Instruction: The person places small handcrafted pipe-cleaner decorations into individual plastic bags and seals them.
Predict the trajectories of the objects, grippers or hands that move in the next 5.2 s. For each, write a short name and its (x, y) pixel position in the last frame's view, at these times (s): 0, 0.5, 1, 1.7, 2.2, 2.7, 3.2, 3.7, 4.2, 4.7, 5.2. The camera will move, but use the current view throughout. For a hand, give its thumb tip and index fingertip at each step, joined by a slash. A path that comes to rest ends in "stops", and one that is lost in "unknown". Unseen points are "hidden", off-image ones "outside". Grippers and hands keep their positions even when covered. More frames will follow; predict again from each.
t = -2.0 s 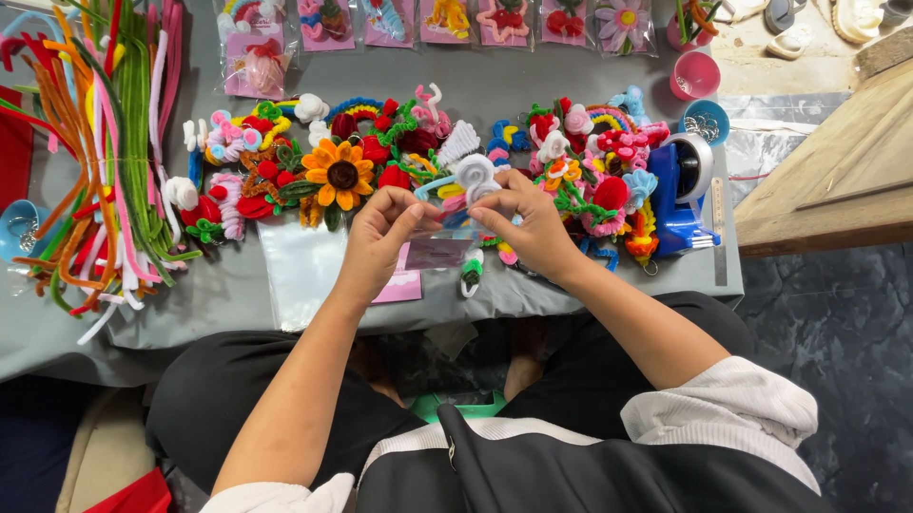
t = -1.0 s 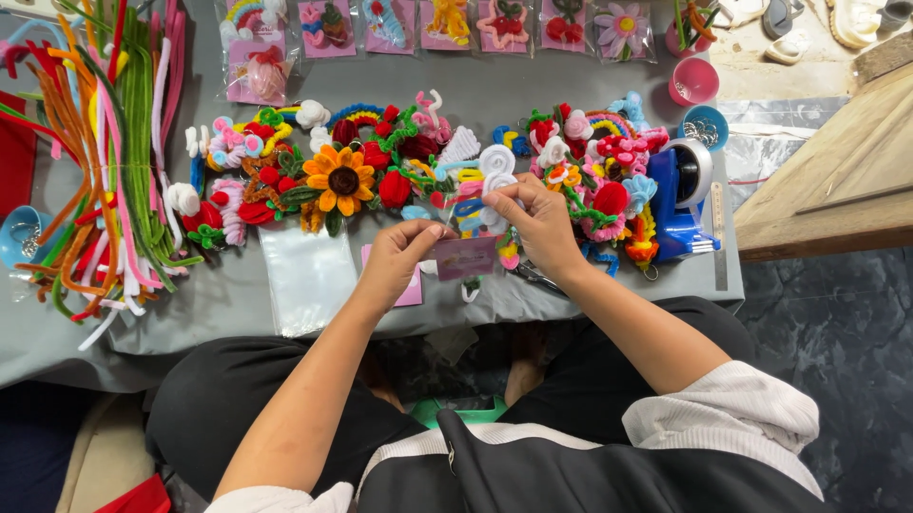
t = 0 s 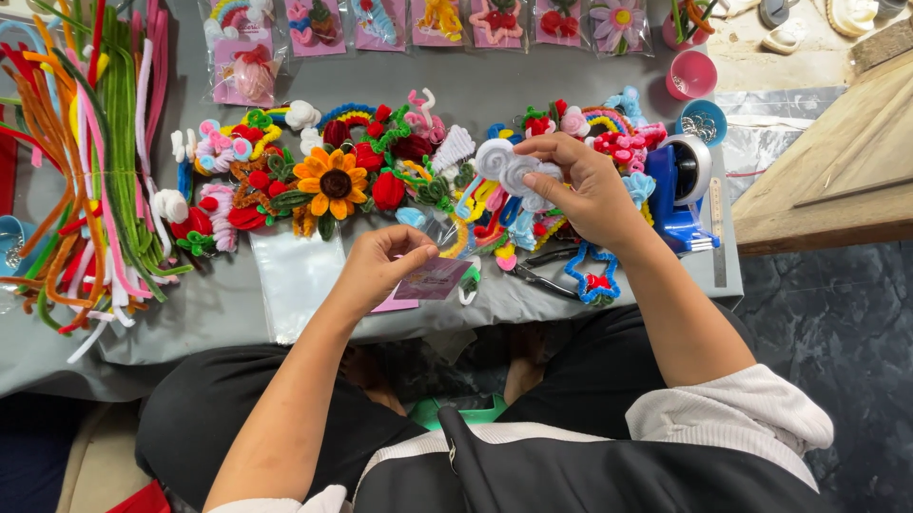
white pipe-cleaner cloud with colorful strands: (509, 180) (510, 183) (515, 188) (501, 197) (478, 197) (473, 212) (469, 216) (467, 223) (478, 208) (471, 215) (471, 219)
left hand: (433, 252)/(432, 253) (435, 252)/(433, 255) (434, 252)/(431, 256) (434, 253)/(435, 257) (437, 249)/(440, 253) (431, 239)/(437, 236) (418, 224)/(433, 229) (423, 225)/(438, 238) (421, 267)/(422, 246) (417, 259)/(421, 240) (403, 249)/(418, 228)
right hand: (524, 179)/(515, 150) (530, 180)/(516, 155) (536, 182)/(518, 159) (524, 194)/(505, 174) (491, 194)/(482, 169) (486, 214)/(484, 190) (483, 214)/(484, 194) (472, 224)/(480, 203) (489, 204)/(496, 190) (484, 213)/(491, 200) (489, 217)/(491, 204)

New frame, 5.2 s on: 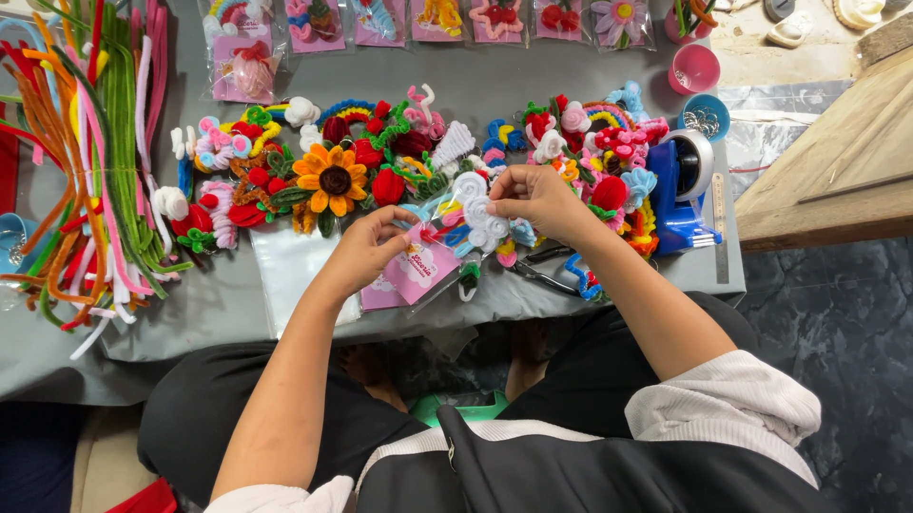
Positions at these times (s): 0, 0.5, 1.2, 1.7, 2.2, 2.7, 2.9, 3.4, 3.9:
white pipe-cleaner cloud with colorful strands: (471, 214) (470, 218) (466, 202) (459, 217) (457, 216) (447, 224) (444, 222) (443, 229) (448, 234)
clear plastic bag with pink card: (434, 254) (429, 253) (422, 226) (422, 227) (425, 226) (434, 229) (437, 225) (439, 231) (444, 235)
left hand: (403, 244)/(418, 223) (400, 244)/(418, 216) (382, 229)/(382, 208) (379, 214)/(386, 206) (382, 215)/(391, 204) (377, 210)/(399, 204) (371, 206)/(400, 202) (376, 208)/(410, 208) (373, 202)/(415, 207)
right hand: (489, 212)/(490, 198) (492, 218)/(492, 206) (485, 202)/(490, 183) (481, 220)/(482, 203) (481, 217)/(483, 203) (473, 225)/(468, 208) (477, 211)/(474, 199) (470, 228)/(466, 220) (471, 227)/(470, 224)

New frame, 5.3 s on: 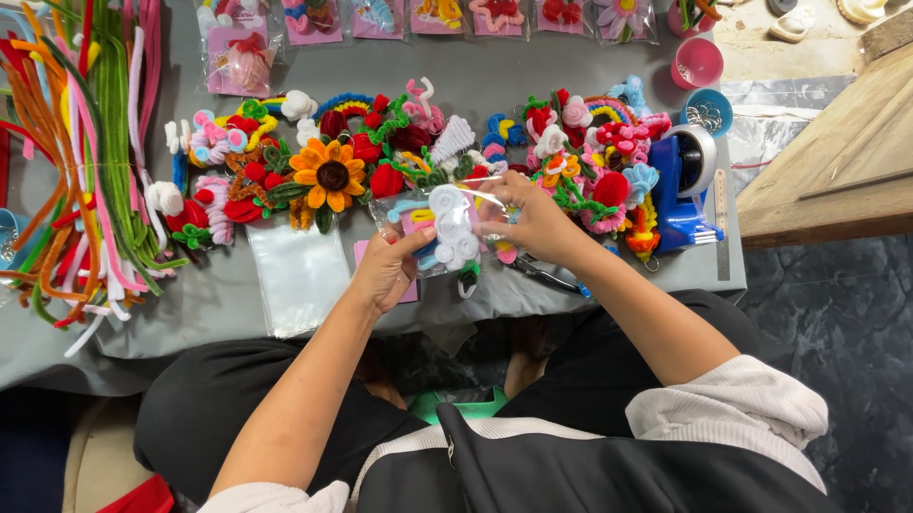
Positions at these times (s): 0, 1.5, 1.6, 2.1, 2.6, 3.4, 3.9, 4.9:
right hand: (477, 233)/(481, 223) (478, 252)/(482, 246) (478, 253)/(485, 247) (494, 211)/(489, 212) (477, 225)/(474, 223) (483, 231)/(477, 228) (492, 224)/(484, 223) (506, 212)/(481, 212)

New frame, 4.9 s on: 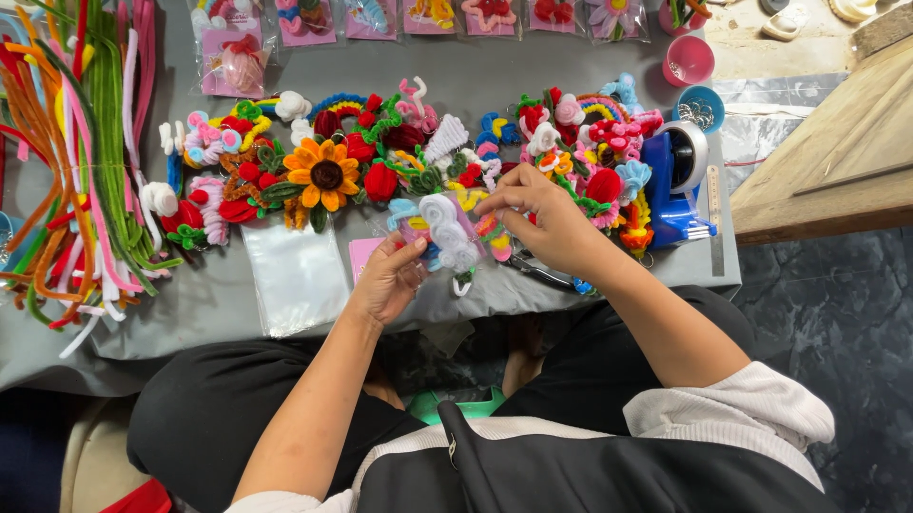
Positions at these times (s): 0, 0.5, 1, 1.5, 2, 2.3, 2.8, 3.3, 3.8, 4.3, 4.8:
white pipe-cleaner cloud with colorful strands: (444, 234) (450, 226) (446, 228) (437, 219) (450, 212) (461, 216) (449, 211) (444, 219) (450, 245) stops
clear plastic bag with pink card: (441, 234) (447, 226) (444, 228) (436, 222) (451, 211) (459, 211) (449, 208) (445, 213) (450, 238) (452, 247) (455, 246)
left hand: (419, 245)/(417, 228) (427, 245)/(421, 224) (433, 244)/(424, 221) (414, 226)/(414, 211) (432, 198)/(431, 179) (444, 186)/(445, 174) (412, 174)/(421, 170) (416, 180)/(425, 173) (440, 206)/(448, 205) (445, 211)/(455, 211) (449, 213)/(457, 211)
right hand: (502, 213)/(477, 213) (485, 209)/(481, 206) (488, 215)/(473, 204) (493, 213)/(485, 196) (494, 202)/(497, 186) (498, 195)/(494, 165) (490, 179)/(491, 180) (501, 166)/(505, 151) (493, 202)/(482, 223) (471, 244)/(471, 244) (477, 239)/(476, 240)

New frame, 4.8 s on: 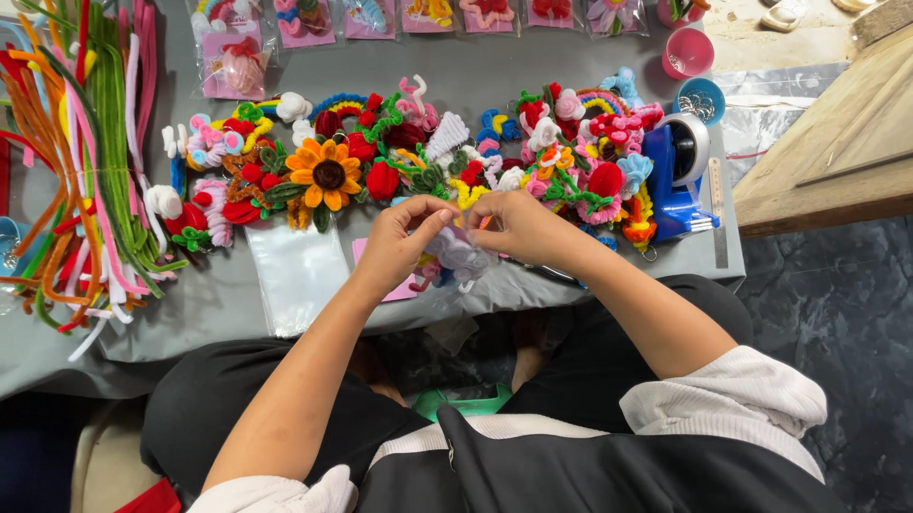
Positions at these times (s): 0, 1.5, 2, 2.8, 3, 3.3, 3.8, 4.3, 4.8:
white pipe-cleaner cloud with colorful strands: (455, 252) (441, 215) (464, 220) (457, 214) (456, 210) (456, 207) (449, 204) (451, 205) (466, 211)
clear plastic bag with pink card: (455, 248) (441, 209) (462, 223) (455, 209) (455, 204) (454, 204) (449, 204) (451, 216) (465, 224)
left hand: (448, 215)/(456, 213) (407, 176)/(392, 166) (420, 204)/(420, 201) (419, 198)/(412, 195) (412, 191)/(407, 189) (411, 191)/(422, 172) (407, 188)/(410, 189) (406, 179)/(408, 185) (437, 209)/(433, 186)
right hand: (477, 241)/(476, 242) (485, 183)/(479, 174) (498, 175)/(493, 163) (491, 183)/(488, 167) (492, 184)/(490, 169) (492, 184)/(487, 166) (490, 181)/(487, 183) (493, 167)/(490, 180) (494, 166)/(490, 179)

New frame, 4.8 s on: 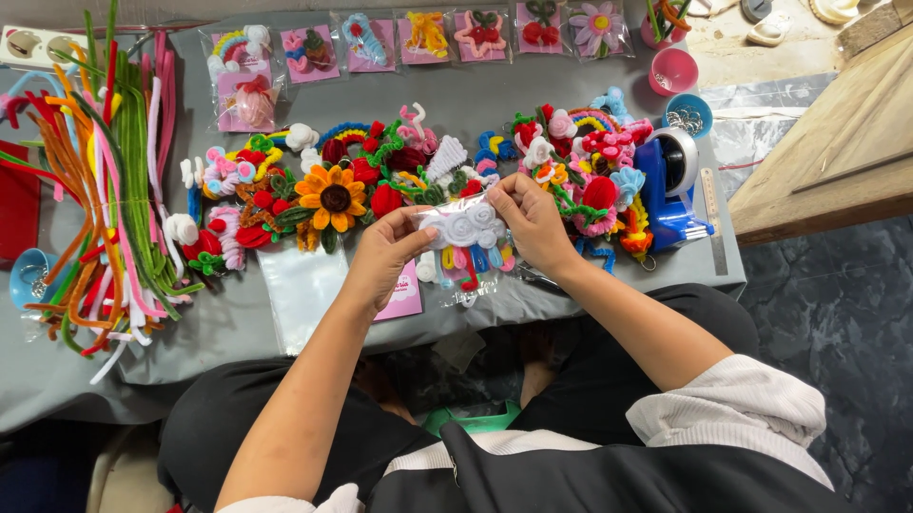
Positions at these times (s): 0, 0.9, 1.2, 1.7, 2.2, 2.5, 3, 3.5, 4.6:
white pipe-cleaner cloud with colorful strands: (465, 232) (444, 225) (437, 219) (434, 213) (441, 213) (444, 213) (450, 213) (446, 214) (392, 254)
clear plastic bag with pink card: (465, 245) (444, 235) (436, 227) (434, 221) (440, 220) (442, 221) (448, 221) (444, 222) (391, 262)
left hand: (437, 231)/(433, 209) (416, 217)/(413, 202) (411, 211)/(407, 197) (404, 211)/(403, 196) (410, 209)/(407, 195) (414, 208)/(408, 192) (424, 207)/(417, 192) (418, 209)/(410, 194) (398, 216)/(419, 200)
right hand: (491, 189)/(488, 201) (502, 197)/(495, 209) (650, 180)/(646, 177) (729, 219)/(718, 220) (725, 229)/(721, 229) (730, 233)/(733, 234) (717, 255)/(723, 261) (664, 277)/(663, 277) (441, 226)/(440, 232)

